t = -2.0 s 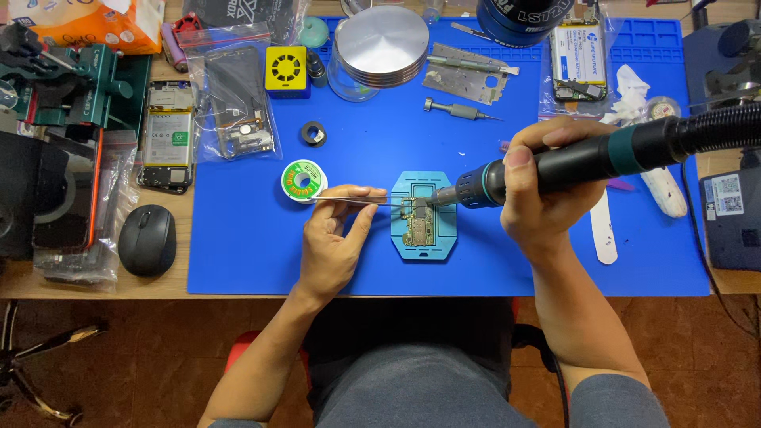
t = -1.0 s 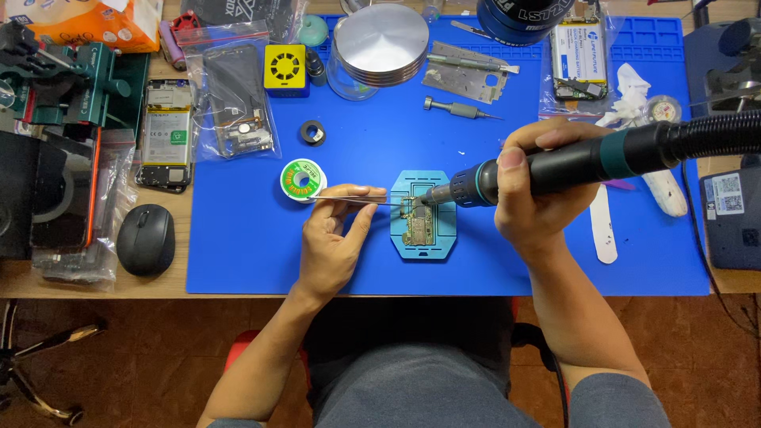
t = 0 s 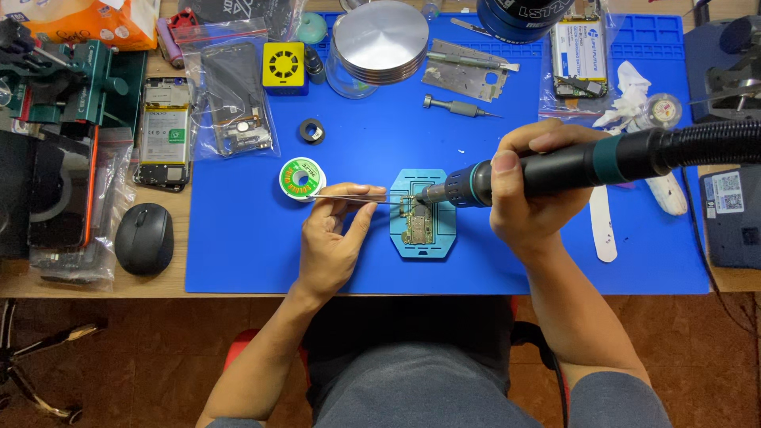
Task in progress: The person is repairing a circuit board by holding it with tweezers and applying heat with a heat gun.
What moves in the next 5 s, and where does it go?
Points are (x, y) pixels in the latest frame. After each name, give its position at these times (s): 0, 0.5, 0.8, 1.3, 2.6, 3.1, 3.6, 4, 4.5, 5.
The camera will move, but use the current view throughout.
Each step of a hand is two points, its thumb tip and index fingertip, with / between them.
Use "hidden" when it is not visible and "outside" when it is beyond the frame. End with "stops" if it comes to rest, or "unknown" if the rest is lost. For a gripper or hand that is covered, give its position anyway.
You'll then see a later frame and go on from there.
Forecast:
black and teal heat gun: (564, 168) (573, 166) (561, 169) (569, 165) (564, 168) (572, 177) (574, 188) (575, 180) (577, 170) (568, 171)
right hand: (508, 150)/(546, 145) (517, 148)/(554, 144) (503, 149)/(544, 149) (507, 145)/(552, 148) (505, 149)/(548, 151) (507, 154)/(553, 157) (515, 169)/(559, 162) (518, 164)/(561, 156) (521, 154)/(560, 148) (505, 153)/(551, 153)

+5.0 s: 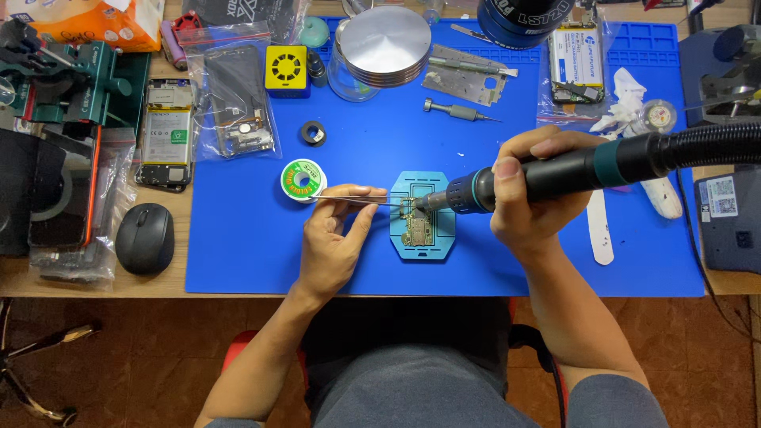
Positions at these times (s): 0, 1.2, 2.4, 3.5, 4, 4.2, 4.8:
black and teal heat gun: (564, 172) (556, 174) (576, 169) (592, 174) (586, 179) stops
right hand: (503, 155)/(547, 156) (498, 156)/(540, 159) (515, 149)/(558, 151) (537, 154)/(576, 153) (531, 161)/(569, 158) stops

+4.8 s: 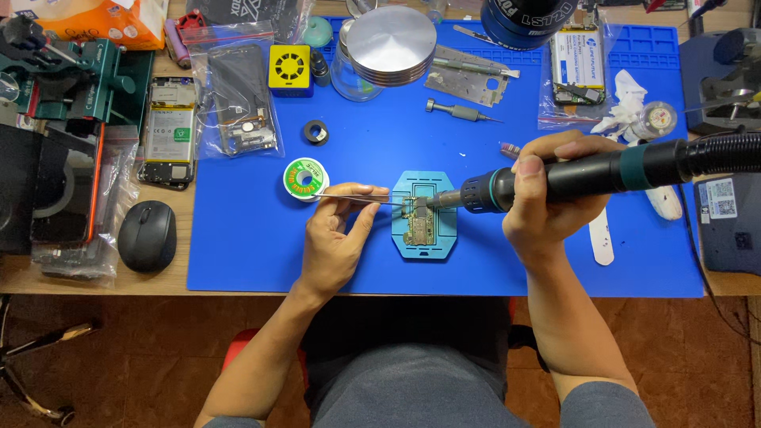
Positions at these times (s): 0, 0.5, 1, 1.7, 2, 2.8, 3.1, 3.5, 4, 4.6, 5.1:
black and teal heat gun: (585, 175) (586, 174) (583, 171) (579, 169) (571, 169) (578, 175) (567, 176) (574, 175) (580, 174) stops
right hand: (529, 160)/(567, 157) (528, 154)/(564, 157) (525, 151)/(562, 154) (522, 150)/(559, 153) (516, 147)/(554, 151) (518, 153)/(557, 156) (508, 154)/(550, 157) (515, 153)/(555, 156) (522, 153)/(559, 157) (524, 151)/(565, 155) (525, 151)/(565, 155)

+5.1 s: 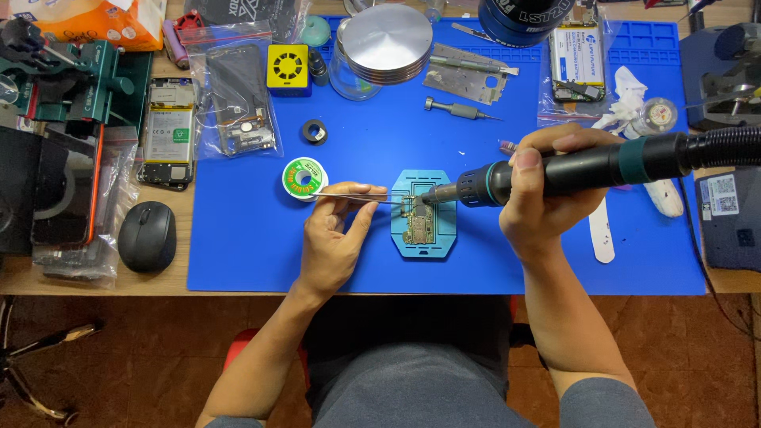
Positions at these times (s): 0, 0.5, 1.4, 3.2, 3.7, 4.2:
black and teal heat gun: (581, 169) (586, 168) (601, 165) outside hidden hidden
metal tweezers: (361, 197) (362, 197) (357, 197) (328, 181) (332, 182) (335, 182)
small dark square chip: hidden hidden (423, 198) (403, 172) stops
left hand: (376, 204)/(371, 190) (373, 206)/(368, 191) (372, 205)/(363, 190) (337, 186)/(322, 171) (342, 187)/(328, 172) (346, 188)/(333, 172)
right hand: (524, 149)/(564, 153) (533, 149)/(569, 147) (548, 145)/(585, 144) outside unknown

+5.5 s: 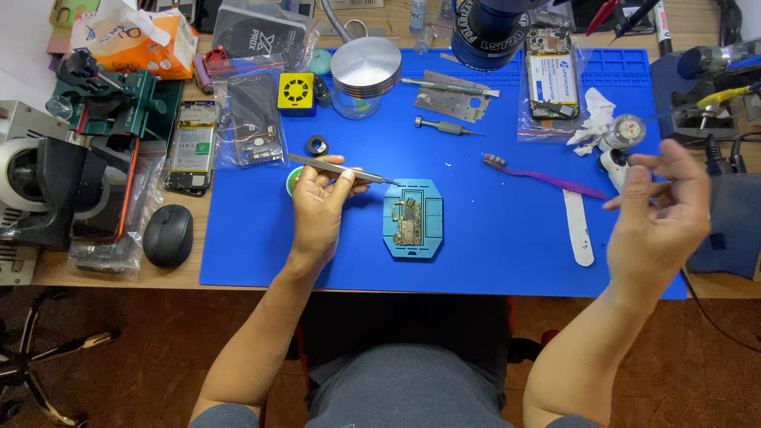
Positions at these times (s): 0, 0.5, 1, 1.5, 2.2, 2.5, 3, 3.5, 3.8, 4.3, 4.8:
metal tweezers: (340, 170) (414, 243) (480, 180) (469, 175) (464, 174) (468, 172) (458, 158) (452, 160) (455, 159) (475, 218) (480, 200)
small dark square chip: (395, 183) hidden hidden hidden (406, 203) (405, 201) (396, 189) stops
left hand: (348, 172)/(342, 160) (421, 238)/(426, 229) (350, 210)/(346, 189) (348, 208)/(344, 189) (349, 208)/(347, 188) (351, 209)/(347, 189) (353, 209)/(349, 188) (353, 210)/(349, 189) (355, 213)/(353, 190) (407, 269)/(381, 192) (335, 197)/(309, 161)
right hand: (640, 166)/(661, 145) (412, 229)/(410, 207) (466, 179)/(463, 179) (455, 171)/(461, 173) (451, 171)/(457, 172) (454, 169)/(458, 171) (443, 154)/(448, 156) (438, 155)/(444, 156) (440, 158)/(443, 158) (462, 220)/(453, 196) (474, 208)/(464, 184)

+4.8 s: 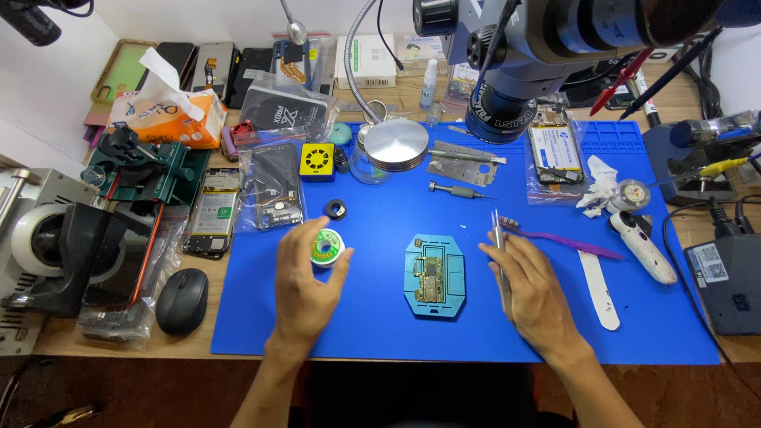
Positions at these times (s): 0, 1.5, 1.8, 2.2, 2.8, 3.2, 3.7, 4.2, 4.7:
small dark square chip: (419, 243) (419, 243) (419, 243) (419, 243) (437, 237) (462, 253) stops
left hand: (355, 257)/(331, 222) (341, 258)/(329, 233) (343, 260)/(332, 236) (342, 259)/(329, 234) (439, 309)/(416, 236) (424, 304)/(416, 225) (430, 296)/(410, 232) (401, 275)/(406, 232) (401, 276)/(407, 233)
right hand: (493, 268)/(482, 243) (507, 255)/(502, 251) (506, 261)/(500, 258) (503, 263)/(498, 258) (491, 271)/(497, 252) (512, 266)/(510, 252) stops

